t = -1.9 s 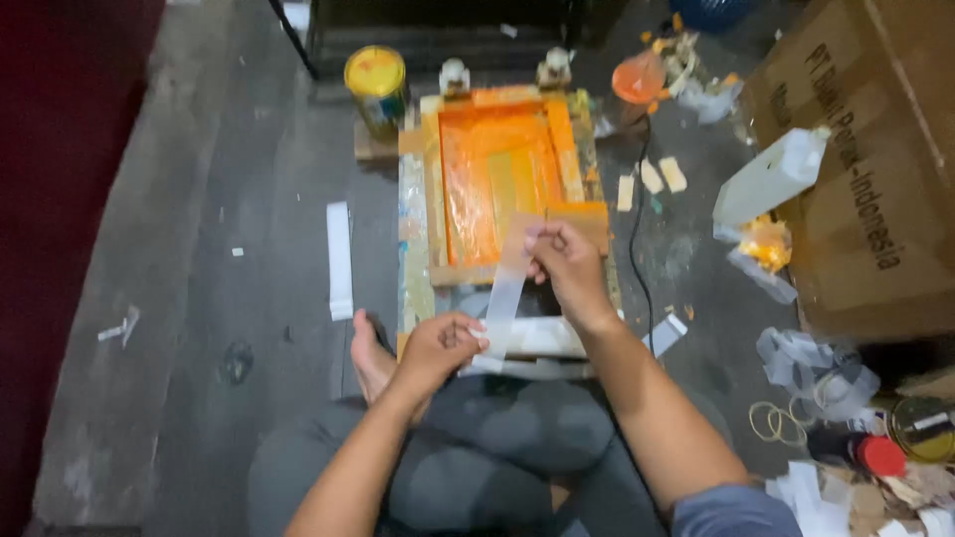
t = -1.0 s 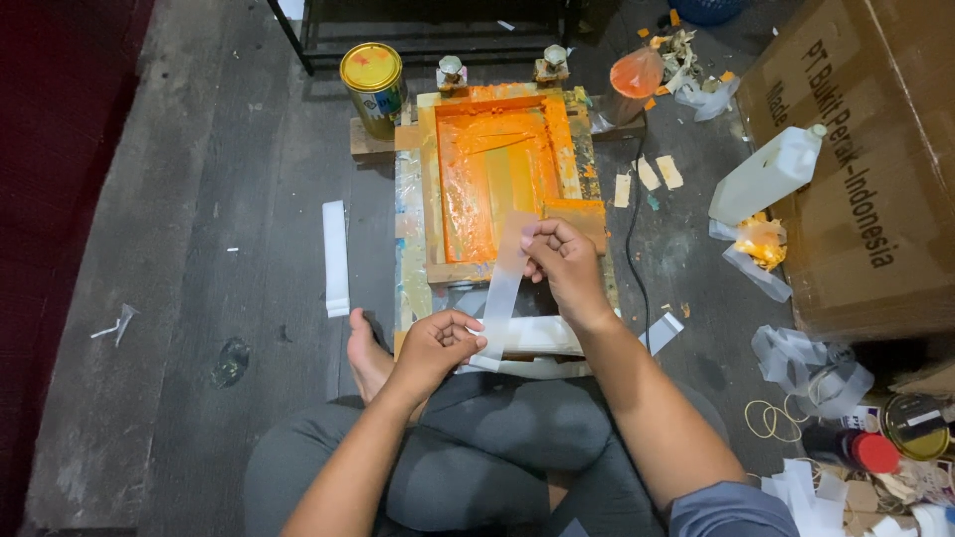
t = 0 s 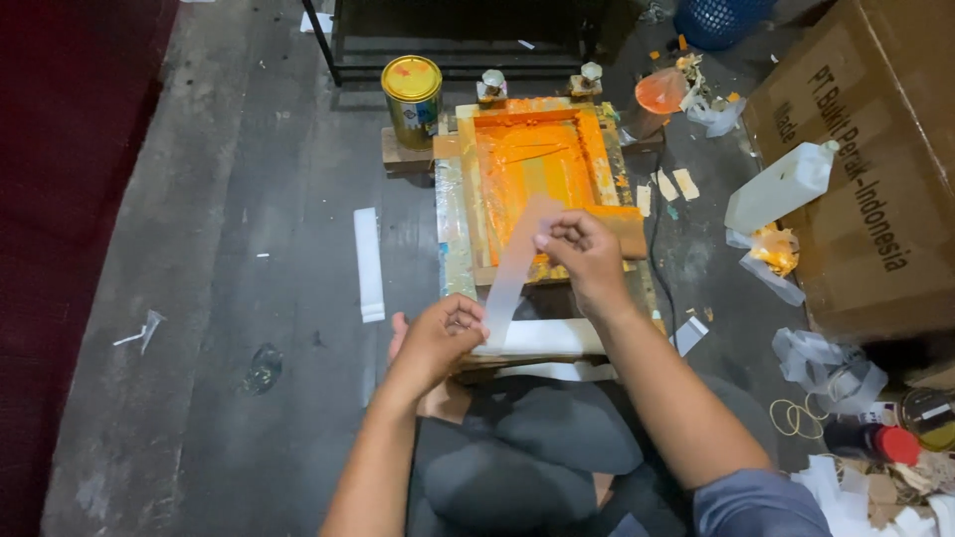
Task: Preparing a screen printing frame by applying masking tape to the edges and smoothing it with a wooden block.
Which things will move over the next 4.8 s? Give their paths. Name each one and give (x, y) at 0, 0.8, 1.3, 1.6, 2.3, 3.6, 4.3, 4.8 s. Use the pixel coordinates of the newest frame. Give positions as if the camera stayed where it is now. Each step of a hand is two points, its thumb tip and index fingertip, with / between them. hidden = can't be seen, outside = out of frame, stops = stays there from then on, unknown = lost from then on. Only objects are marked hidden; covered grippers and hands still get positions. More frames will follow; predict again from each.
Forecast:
translucent plastic strip: (512, 273) (378, 238) (377, 251) (372, 252) (366, 249) (380, 259) stops
left hand: (481, 336)/(485, 318) (368, 286)/(376, 276) (372, 289)/(367, 269) (374, 291)/(372, 273) (367, 280)/(360, 270) (499, 272)/(495, 258) (509, 283)/(506, 264) (509, 283)/(506, 263)
right hand: (537, 238)/(548, 221) (381, 210)/(384, 194) (387, 226)/(384, 219) (385, 232)/(381, 226) (358, 269)/(352, 246) (623, 244)/(614, 214) (591, 257)/(580, 239) (595, 255)/(584, 237)

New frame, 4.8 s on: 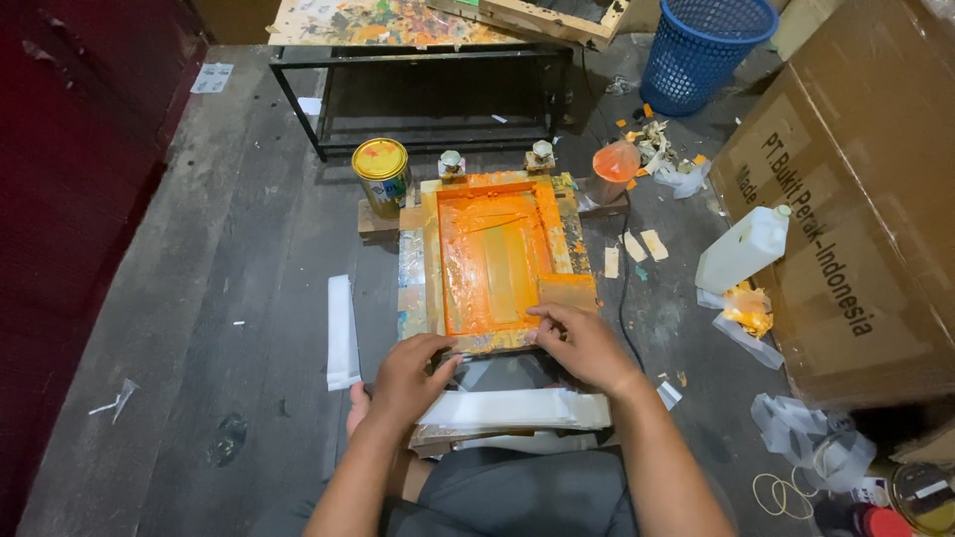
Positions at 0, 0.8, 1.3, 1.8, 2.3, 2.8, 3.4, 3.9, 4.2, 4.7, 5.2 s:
translucent plastic strip: hidden hidden (505, 408) (504, 406) (501, 400) (491, 358) (489, 340) (486, 337) stops
left hand: (456, 361)/(455, 340) (458, 361)/(454, 353) (478, 405)/(475, 378) (475, 419)/(481, 396) (474, 403)/(465, 398) (449, 377)/(452, 351) (440, 358)/(433, 338) (434, 354)/(427, 341) (433, 352)/(425, 341) (429, 349)/(424, 343) (427, 346)/(424, 344)
right hand: (537, 334)/(529, 314) (534, 341)/(529, 331) (530, 408)/(524, 376) (536, 412)/(528, 396) (534, 393)/(533, 384) (540, 352)/(534, 344) (546, 324)/(543, 311) (547, 321)/(545, 308) (550, 317)/(548, 303) (551, 312)/(549, 307) (550, 311)/(551, 310)

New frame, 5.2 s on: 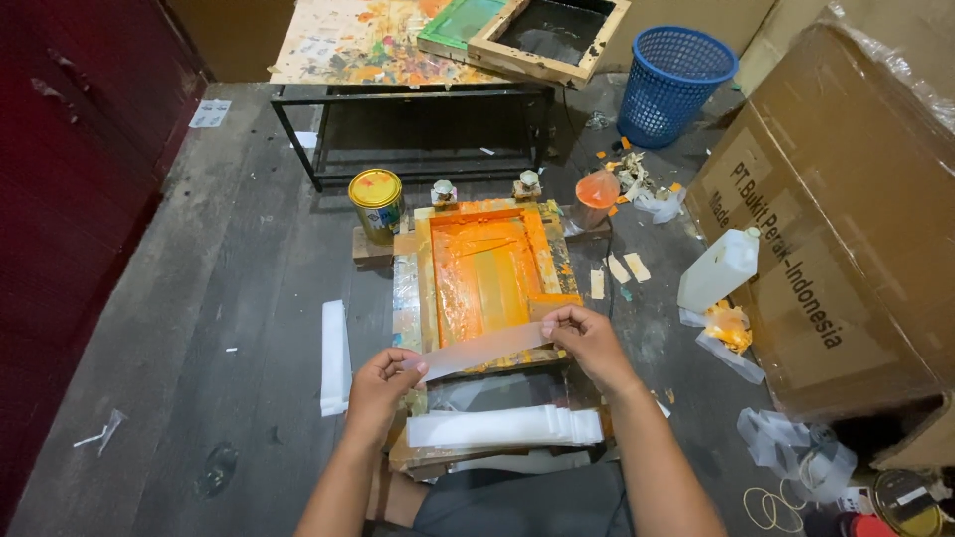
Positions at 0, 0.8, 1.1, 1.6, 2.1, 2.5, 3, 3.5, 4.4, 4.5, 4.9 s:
translucent plastic strip: (482, 349) (487, 341) (496, 330) (491, 326) (498, 334) (500, 337) (499, 338) (495, 329) (455, 371) stops
left hand: (424, 364)/(420, 363) (434, 366)/(427, 364) (447, 370)/(439, 371) (458, 377)/(449, 380) (460, 380)/(452, 381) (459, 380)/(450, 382) (456, 378)/(447, 380) (440, 366)/(437, 366) (399, 354)/(381, 332) (400, 354)/(388, 337) (401, 356)/(394, 346)
right hand: (542, 328)/(543, 327) (522, 328)/(523, 320) (476, 359)/(479, 350) (477, 358)/(483, 348) (510, 333)/(517, 325) (532, 319)/(543, 318) (550, 311)/(552, 311) (553, 314)/(549, 313) (495, 384)/(494, 382) (492, 386)/(494, 386) (480, 392)/(481, 391)

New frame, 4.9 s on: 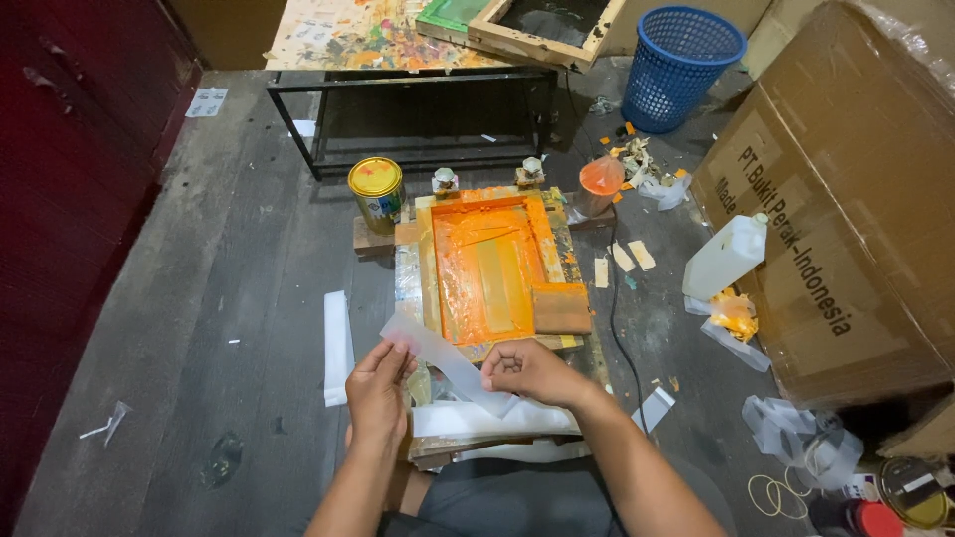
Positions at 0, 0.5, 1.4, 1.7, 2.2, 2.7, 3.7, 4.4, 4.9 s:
translucent plastic strip: (449, 361) (442, 360) (477, 320) (501, 321) (518, 338) (518, 344) (509, 348) (478, 354) (471, 366)
left hand: (402, 346)/(395, 336) (410, 344)/(399, 333) (467, 377)/(461, 349) (476, 388)/(473, 363) (477, 397)/(482, 372) (474, 397)/(480, 385) (479, 394)/(478, 394) (451, 381)/(456, 361) (437, 383)/(445, 367)
right hand: (482, 382)/(483, 381) (474, 388)/(473, 381) (481, 353)/(491, 349) (503, 333)/(511, 329) (557, 296)/(560, 295) (563, 294)/(565, 283) (561, 317)/(563, 278) (535, 327)/(564, 261) (545, 361)/(532, 291)

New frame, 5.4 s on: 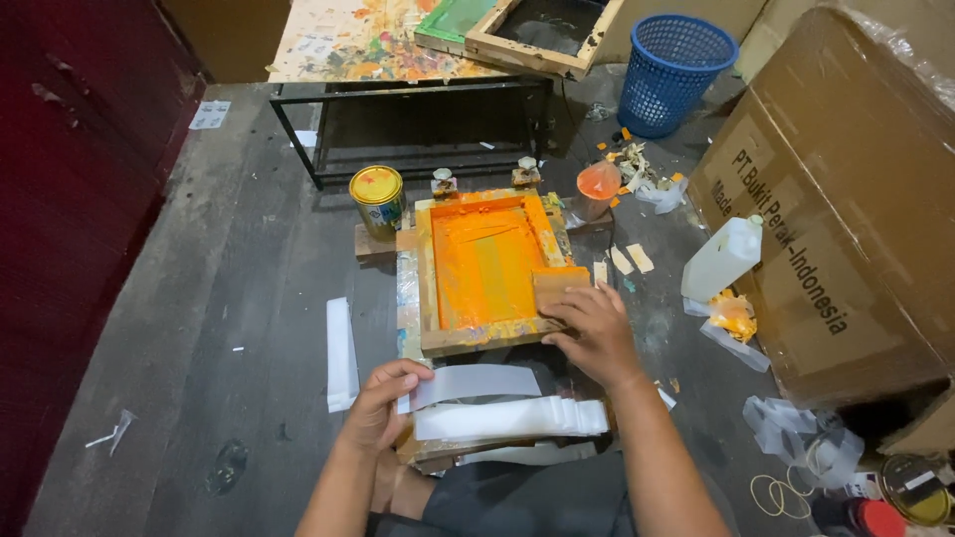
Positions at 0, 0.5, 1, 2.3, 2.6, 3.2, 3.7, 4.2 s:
translucent plastic strip: (470, 380) (476, 358) (483, 336) (502, 337) (503, 330) (507, 328) stops
orange-inked screen printing frame: (489, 267) (486, 254) (486, 252) (490, 247) (488, 238) stops
wooden squeegee block: (561, 291) (564, 266) (566, 259) (570, 251) (571, 238) stops
left hand: (415, 379)/(428, 376) (435, 372)/(448, 357) (478, 379)/(471, 343) (514, 395)/(500, 363) (515, 394)/(502, 362) (514, 390)/(502, 361) (513, 388)/(501, 360) (512, 382)/(500, 355)
right hand: (543, 338)/(544, 309) (550, 308)/(549, 299) (550, 305)/(552, 291) (546, 299)/(549, 284) (547, 285)/(550, 269) stops

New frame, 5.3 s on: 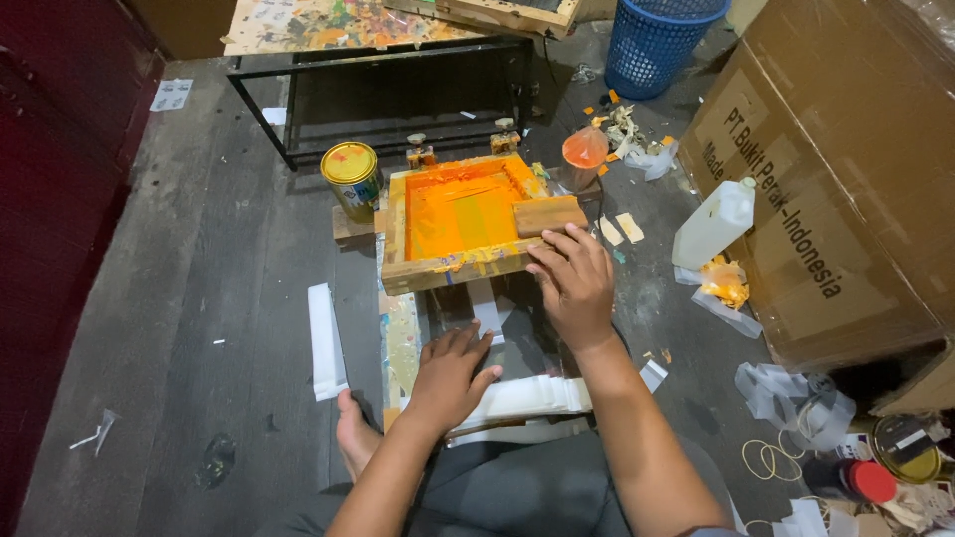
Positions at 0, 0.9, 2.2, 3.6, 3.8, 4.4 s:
translucent plastic strip: (485, 309) (486, 331) (486, 331) hidden hidden hidden
orange-inked screen printing frame: (466, 218) (467, 224) (473, 250) stops
wooden squeegee block: (549, 216) (548, 225) (545, 272) (538, 283) (531, 272) (483, 259)
left hand: (497, 367)/(490, 336) (448, 331)/(399, 288) (449, 339)/(432, 295) (425, 329)/(402, 301) (428, 328)/(402, 305) (437, 328)/(402, 304)
right hand: (530, 265)/(531, 249) (529, 272)/(532, 249) (533, 329)/(518, 264) (512, 310)/(520, 268) (513, 280)/(526, 250) (496, 261)/(476, 250)

